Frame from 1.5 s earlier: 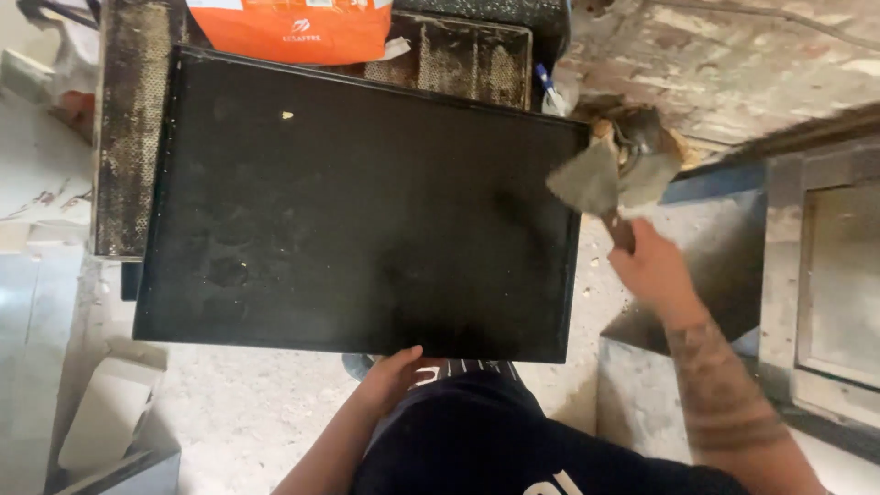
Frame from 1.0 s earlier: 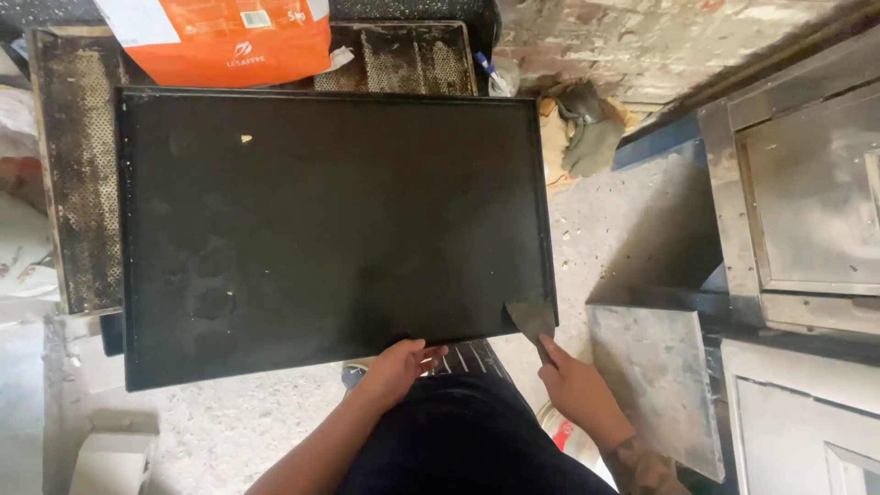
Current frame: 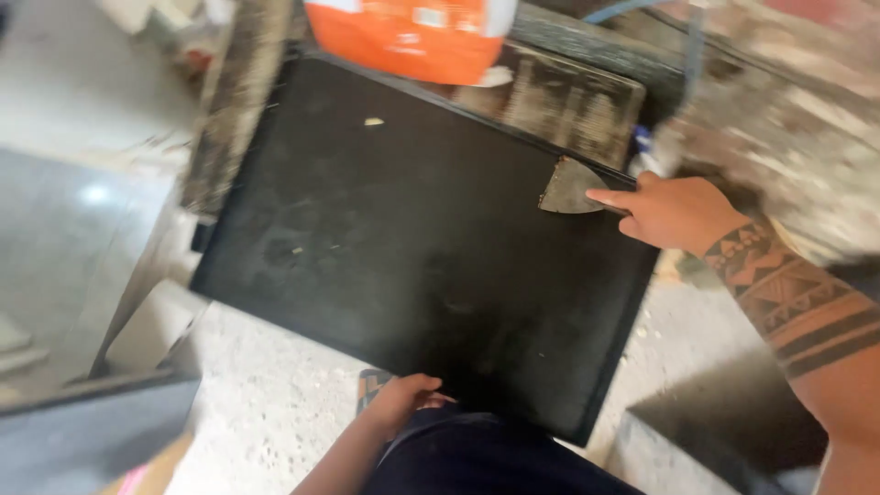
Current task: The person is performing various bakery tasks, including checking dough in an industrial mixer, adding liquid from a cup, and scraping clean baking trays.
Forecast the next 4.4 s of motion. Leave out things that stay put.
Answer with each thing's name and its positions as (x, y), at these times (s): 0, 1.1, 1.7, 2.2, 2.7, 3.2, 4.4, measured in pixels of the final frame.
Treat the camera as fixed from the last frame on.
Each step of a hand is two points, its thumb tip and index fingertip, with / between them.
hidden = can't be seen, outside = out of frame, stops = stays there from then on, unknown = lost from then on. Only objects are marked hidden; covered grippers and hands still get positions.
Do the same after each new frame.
black baking tray: (424, 247) (405, 258) (415, 251) (412, 241) (410, 236) (407, 227) (400, 236)
metal scraper: (577, 191) (310, 83) (407, 132) (364, 124) (295, 100) (296, 100) (339, 147)
left hand: (437, 383)/(446, 389) (344, 354)/(325, 368) (341, 344)/(345, 357) (344, 347)/(355, 357) (346, 350)/(355, 357) (340, 347)/(352, 357) (337, 345)/(342, 357)
right hand: (621, 219)/(586, 192) (349, 105)/(325, 87) (450, 154)/(418, 137) (393, 135)/(379, 129) (325, 109)/(316, 108) (334, 119)/(311, 98) (365, 160)/(361, 157)

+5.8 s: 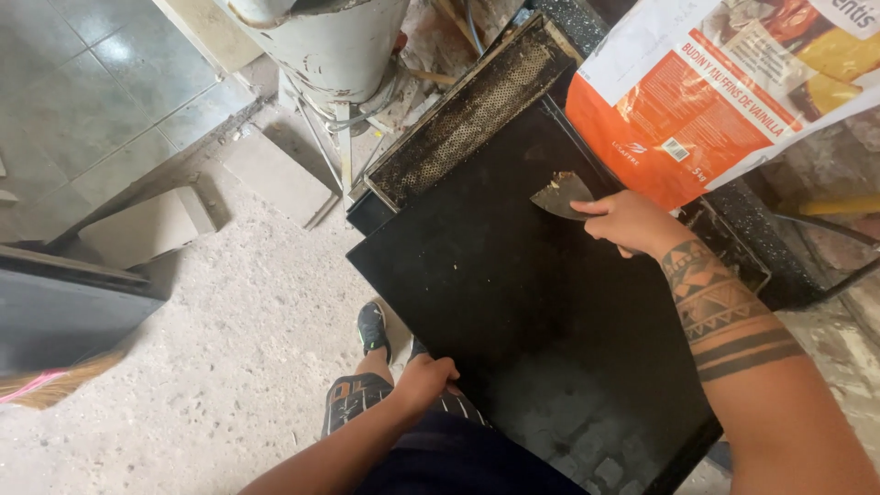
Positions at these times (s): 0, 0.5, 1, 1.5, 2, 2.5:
black baking tray: (557, 300) (559, 292) (564, 293) (567, 293) (579, 293) (576, 295)
metal scraper: (568, 199) (537, 133) (540, 128) (553, 130) (522, 279) (445, 246)
left hand: (451, 373)/(457, 386) (452, 373)/(460, 391) (449, 369)/(447, 383) (453, 361)/(468, 360) (458, 350)/(467, 338) (464, 347)/(457, 327)
right hand: (600, 227)/(568, 211) (566, 160)/(541, 143) (561, 163)/(547, 134) (573, 173)/(558, 137) (550, 318)/(529, 283) (463, 283)/(451, 256)

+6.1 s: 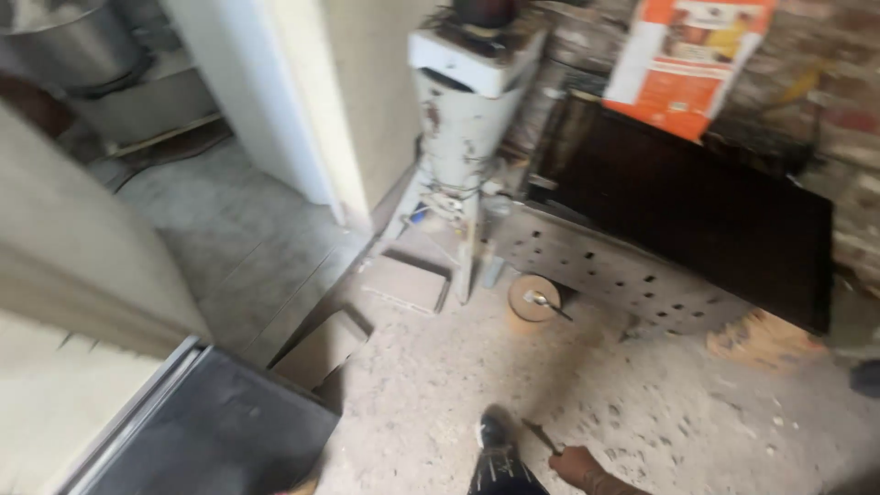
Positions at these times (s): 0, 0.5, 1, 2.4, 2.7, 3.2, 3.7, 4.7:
black baking tray: (687, 206) (687, 206) (687, 206) (675, 210) (672, 207) (668, 209) (671, 216) (679, 219)
metal scraper: (542, 436) (623, 387) (712, 347) (791, 226) (726, 257) (783, 304) (637, 217) (567, 197)
right hand: (548, 457)/(559, 466) (634, 400)/(640, 409) (720, 344)/(720, 352) (854, 211)/(814, 209) (786, 241)/(761, 240) (847, 306)/(814, 295) (683, 210)/(660, 208) (606, 201)/(583, 189)

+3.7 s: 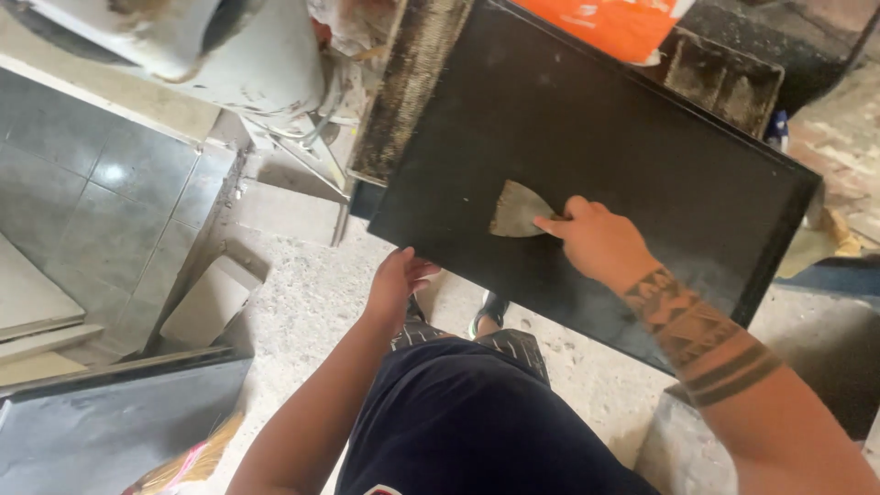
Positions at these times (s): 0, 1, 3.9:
metal scraper: (527, 213) (428, 181) (397, 119)
left hand: (412, 253)/(422, 249) (420, 280)/(415, 259) (285, 373)/(293, 358)
right hand: (574, 241)/(545, 228) (469, 215)/(437, 191) (574, 345)/(580, 326)

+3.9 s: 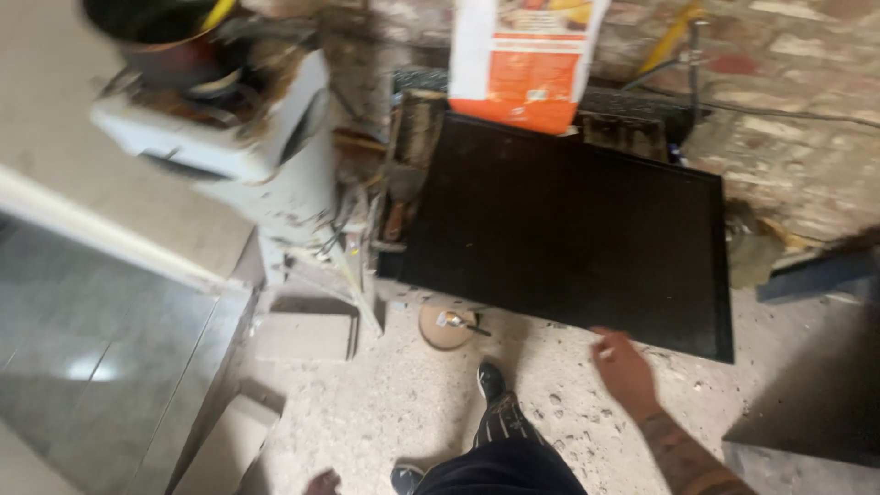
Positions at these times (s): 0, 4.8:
black baking tray: (571, 231) outside
right hand: (593, 347)/(592, 332) outside

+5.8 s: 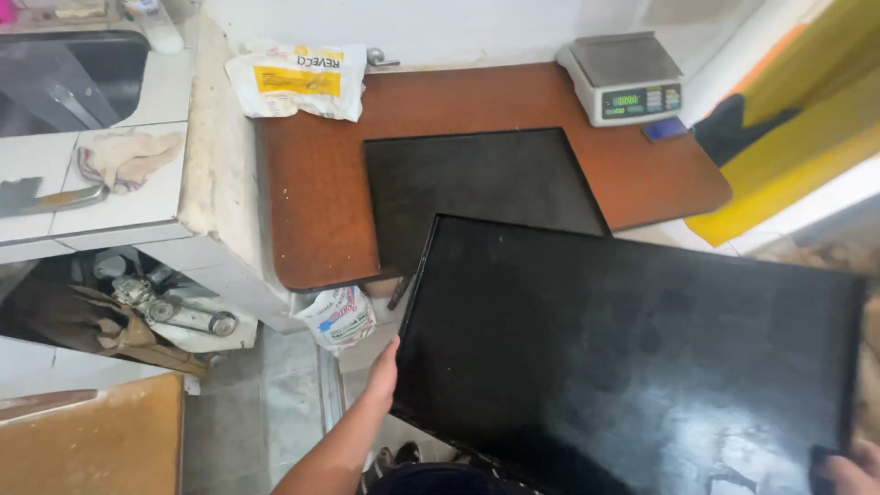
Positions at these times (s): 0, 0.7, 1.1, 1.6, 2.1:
black baking tray: (619, 368) (521, 205) (509, 193) (468, 187) hidden
left hand: (396, 337)/(399, 346) (408, 243)/(383, 270) (408, 253)/(379, 257) outside outside
right hand: (796, 436)/(798, 431) (617, 187)/(618, 206) (600, 182)/(604, 201) (458, 295)/(454, 288) (339, 452)/(340, 446)

